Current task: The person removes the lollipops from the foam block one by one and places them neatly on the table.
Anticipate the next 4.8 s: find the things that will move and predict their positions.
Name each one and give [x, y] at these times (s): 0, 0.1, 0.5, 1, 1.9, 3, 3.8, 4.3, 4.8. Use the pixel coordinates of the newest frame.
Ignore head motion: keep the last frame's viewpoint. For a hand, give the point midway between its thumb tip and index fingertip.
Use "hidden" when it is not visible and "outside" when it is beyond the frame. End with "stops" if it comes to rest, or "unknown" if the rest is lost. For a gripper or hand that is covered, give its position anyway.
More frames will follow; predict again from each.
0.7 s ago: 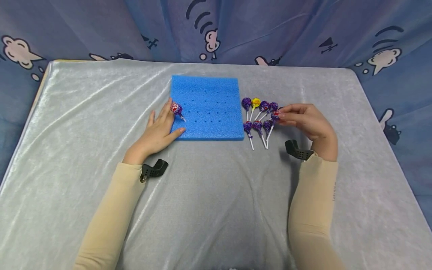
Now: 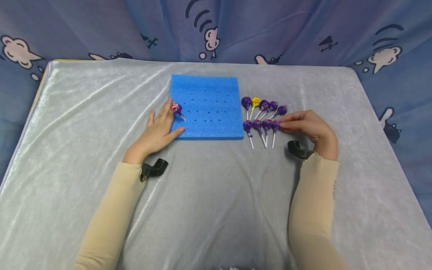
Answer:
right hand: [286, 124] [286, 124] [287, 123] [288, 117] [260, 110] [225, 111] [189, 105] [184, 107] [183, 107]

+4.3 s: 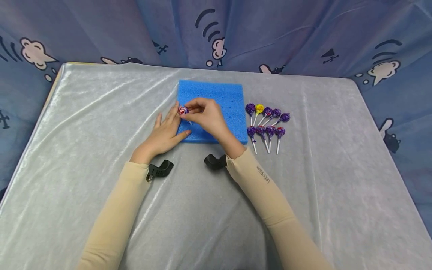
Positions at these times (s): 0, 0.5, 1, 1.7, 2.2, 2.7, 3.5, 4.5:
purple and red wrapped lollipop: [184, 111] [184, 111] [199, 111] [214, 114] [227, 114] [242, 111] [272, 109] hidden
right hand: [191, 111] [190, 111] [206, 110] [221, 115] [234, 116] [249, 112] [280, 108] unknown

